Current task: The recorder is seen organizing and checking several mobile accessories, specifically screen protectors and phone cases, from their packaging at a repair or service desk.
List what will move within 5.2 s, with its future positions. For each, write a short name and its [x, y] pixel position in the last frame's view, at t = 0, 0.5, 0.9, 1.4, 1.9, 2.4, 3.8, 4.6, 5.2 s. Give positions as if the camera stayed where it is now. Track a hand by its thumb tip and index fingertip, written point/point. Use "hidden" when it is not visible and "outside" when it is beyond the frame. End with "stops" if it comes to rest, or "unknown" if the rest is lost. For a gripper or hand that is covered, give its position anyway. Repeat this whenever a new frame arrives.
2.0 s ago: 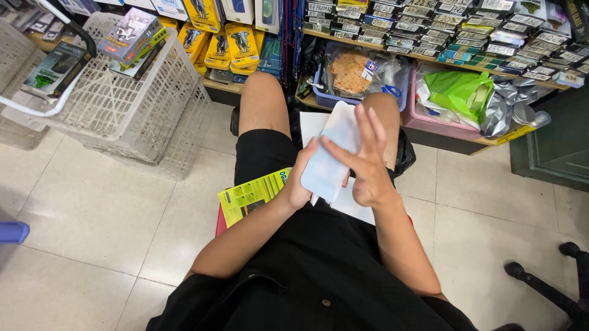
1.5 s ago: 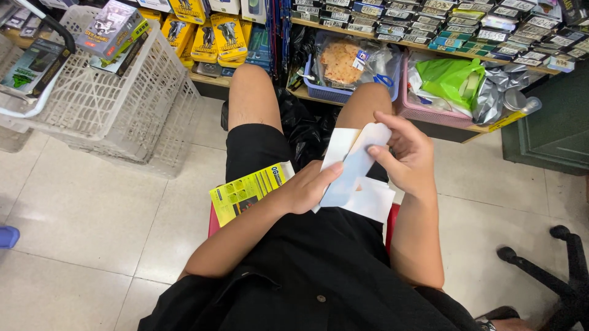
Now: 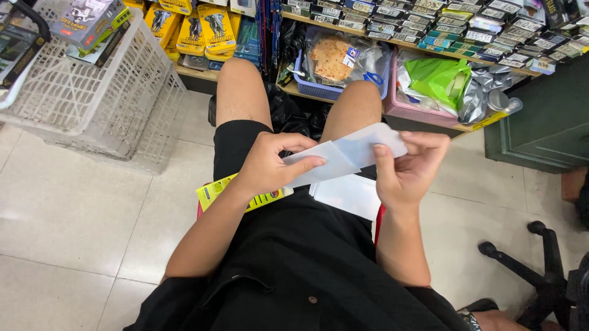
yellow screen protector box: [230, 194] [230, 194] [242, 182] [249, 171] [303, 142] [305, 139] [302, 145] [307, 146] [298, 148]
white protective sleeve: [318, 164] [321, 157] [346, 136] [355, 135] [351, 141] [343, 137] [347, 161] [339, 151] hidden
left hand: [320, 162]/[319, 151] [312, 166]/[311, 148] [290, 203]/[284, 168] [287, 184]/[293, 137] [317, 163]/[304, 126] [314, 161]/[304, 122] [310, 172]/[316, 103] [318, 175]/[332, 105] [301, 176]/[314, 100]
right hand: [380, 146]/[408, 137] [336, 153]/[344, 130] [368, 136]/[382, 133] [388, 135]/[402, 135] [388, 148]/[410, 148] [373, 143]/[395, 144] [371, 173]/[389, 164] [358, 157]/[372, 127] [335, 174]/[330, 148]

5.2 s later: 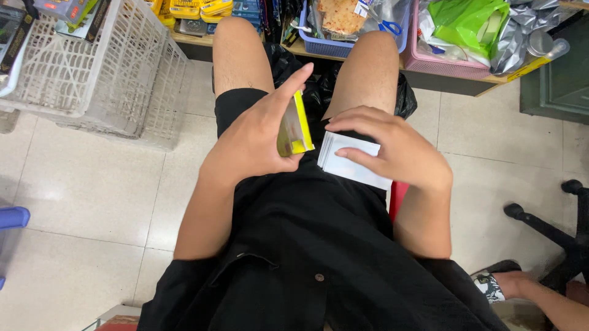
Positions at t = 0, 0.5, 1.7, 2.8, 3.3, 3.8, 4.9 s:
yellow screen protector box: [293, 129] [247, 161] [249, 168] stops
translucent screen protector: hidden hidden hidden [358, 170] [336, 171] [304, 121] [305, 119]
white protective sleeve: [356, 163] [366, 163] [343, 193] [308, 135] [321, 153] [274, 110] [275, 104]
left hand: [302, 157]/[310, 72] [303, 170]/[306, 108] [337, 210]/[366, 170] [303, 151]/[334, 123] [303, 170]/[362, 164] [266, 107]/[329, 114] [271, 108]/[315, 105]
right hand: [338, 154]/[331, 126] [380, 177]/[398, 147] [373, 171]/[378, 163] [429, 152]/[443, 147] [366, 144]/[375, 133] [321, 228]/[297, 172] [309, 244]/[273, 177]

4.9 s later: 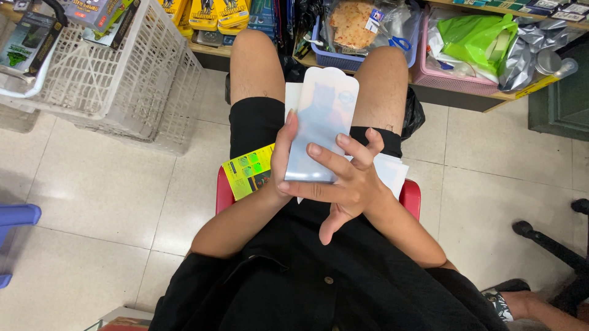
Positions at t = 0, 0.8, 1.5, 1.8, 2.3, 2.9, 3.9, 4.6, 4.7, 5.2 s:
yellow screen protector box: [260, 169] [260, 169] [260, 169] [260, 169] [260, 169] [260, 169] [302, 138] [313, 132] [310, 131] [307, 130]
translucent screen protector: [321, 126] [362, 160] [463, 130] [448, 128] [399, 110] hidden hidden hidden hidden hidden
white protective sleeve: [294, 110] [343, 148] [331, 131] [321, 130] [325, 127] [326, 128] [390, 158] [342, 192] [337, 192] [335, 206]
left hand: [288, 114]/[331, 112] [347, 152]/[369, 163] [329, 135]/[329, 120] [329, 136]/[326, 113] [331, 131]/[330, 113] [330, 129]/[329, 117] [298, 162]/[305, 102] [308, 153]/[318, 97] [307, 151]/[318, 97] [302, 151]/[302, 85]
right hand: [322, 250]/[287, 182] [410, 147]/[388, 110] [500, 131]/[527, 128] [481, 127]/[510, 122] [440, 103]/[479, 94] [345, 134]/[355, 118] [414, 141]/[423, 134] [345, 188]/[350, 183] [340, 191]/[345, 187] [360, 204]/[361, 194]

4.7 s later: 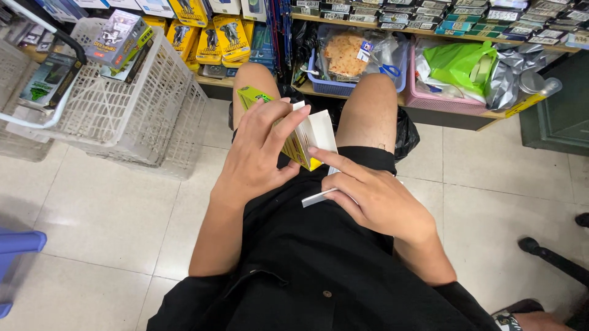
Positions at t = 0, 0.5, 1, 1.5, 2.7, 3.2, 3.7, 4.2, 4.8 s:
yellow screen protector box: [293, 136] [292, 137] [288, 140] [291, 144] [249, 203] stops
white protective sleeve: [325, 196] [322, 208] [369, 154] [350, 147] hidden hidden hidden hidden hidden
translucent screen protector: hidden hidden hidden hidden hidden hidden [375, 175] [341, 202] [315, 148]
white protective sleeve: [353, 176] [353, 176] [353, 176] [353, 176] [359, 175] [332, 191] [321, 180] [329, 186] [292, 128]
left hand: [297, 161]/[302, 110] [293, 161]/[287, 100] [300, 160]/[301, 100] [307, 165]/[311, 104] [338, 195]/[356, 150] [340, 208]/[359, 181] [327, 190]/[341, 171] [327, 199]/[367, 187] [289, 136]/[333, 135]
right hand: [328, 195]/[332, 191] [345, 205]/[345, 196] [410, 178]/[441, 180] [395, 152]/[417, 148] [400, 165]/[415, 155] [371, 173]/[368, 172] [435, 174]/[436, 168] [375, 155]/[370, 156] [297, 227]/[289, 198]

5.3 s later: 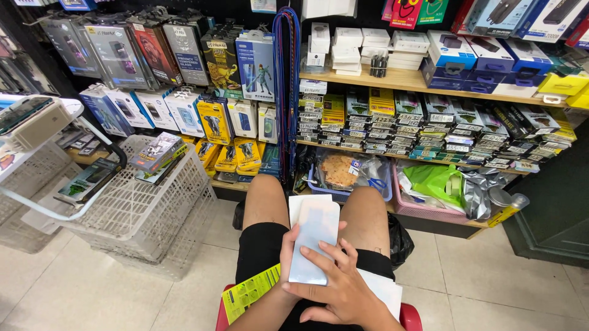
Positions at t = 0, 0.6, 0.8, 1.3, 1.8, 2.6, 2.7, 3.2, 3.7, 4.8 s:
yellow screen protector box: [258, 290] [258, 290] [258, 290] [258, 290] [258, 290] [258, 290] [258, 290] [258, 290] [272, 281] [286, 263]
translucent screen protector: [315, 243] [323, 250] [330, 256] [344, 273] [353, 256] [375, 247] [364, 248] hidden hidden hidden
white protective sleeve: [297, 218] [303, 223] [312, 227] [335, 248] [337, 248] [318, 254] [317, 261] [324, 255] [338, 256] [322, 283]
left hand: [294, 224]/[334, 220] [301, 233]/[333, 227] [310, 235]/[340, 230] [334, 252]/[359, 268] [326, 250]/[330, 244] [323, 252]/[326, 244] [327, 254]/[329, 246] [329, 250]/[330, 242] [300, 299]/[295, 261] [307, 286]/[282, 258]
right hand: [299, 323]/[290, 289] [330, 309]/[306, 264] [350, 289]/[316, 250] [367, 248]/[355, 222] [376, 256]/[374, 247] [409, 241]/[419, 236] [398, 239]/[414, 230] [342, 263]/[350, 251] [353, 252]/[362, 246] [345, 284]/[354, 273]

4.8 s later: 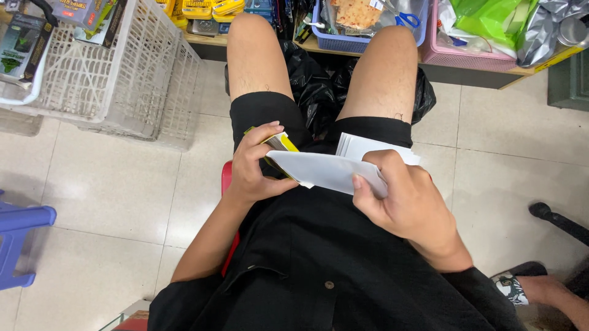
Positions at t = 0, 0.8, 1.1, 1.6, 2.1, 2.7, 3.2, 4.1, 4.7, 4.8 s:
yellow screen protector box: [279, 154] [284, 165] [284, 163] [251, 197] stops
translucent screen protector: hidden hidden hidden hidden hidden [378, 206] [328, 119] [332, 117] [374, 157] [385, 159]
white protective sleeve: [377, 151] [377, 151] [391, 160] [359, 198] [357, 214] [356, 204] [300, 140] [302, 141] [350, 160] [350, 169]
left hand: [308, 170]/[274, 145] [314, 185]/[308, 124] [315, 175]/[302, 129] [355, 216]/[400, 167] [357, 220]/[384, 187] [358, 211]/[395, 193] [294, 113]/[351, 103] [296, 114]/[344, 104] [355, 153]/[374, 184] [359, 164]/[385, 153]
right hand: [357, 177]/[370, 163] [385, 181]/[399, 136] [413, 164]/[434, 139] [405, 159]/[417, 153] [386, 196]/[386, 185] [415, 160]/[408, 155] [358, 203]/[355, 149] [342, 205]/[305, 163] [424, 115]/[393, 70] [415, 134]/[402, 102]

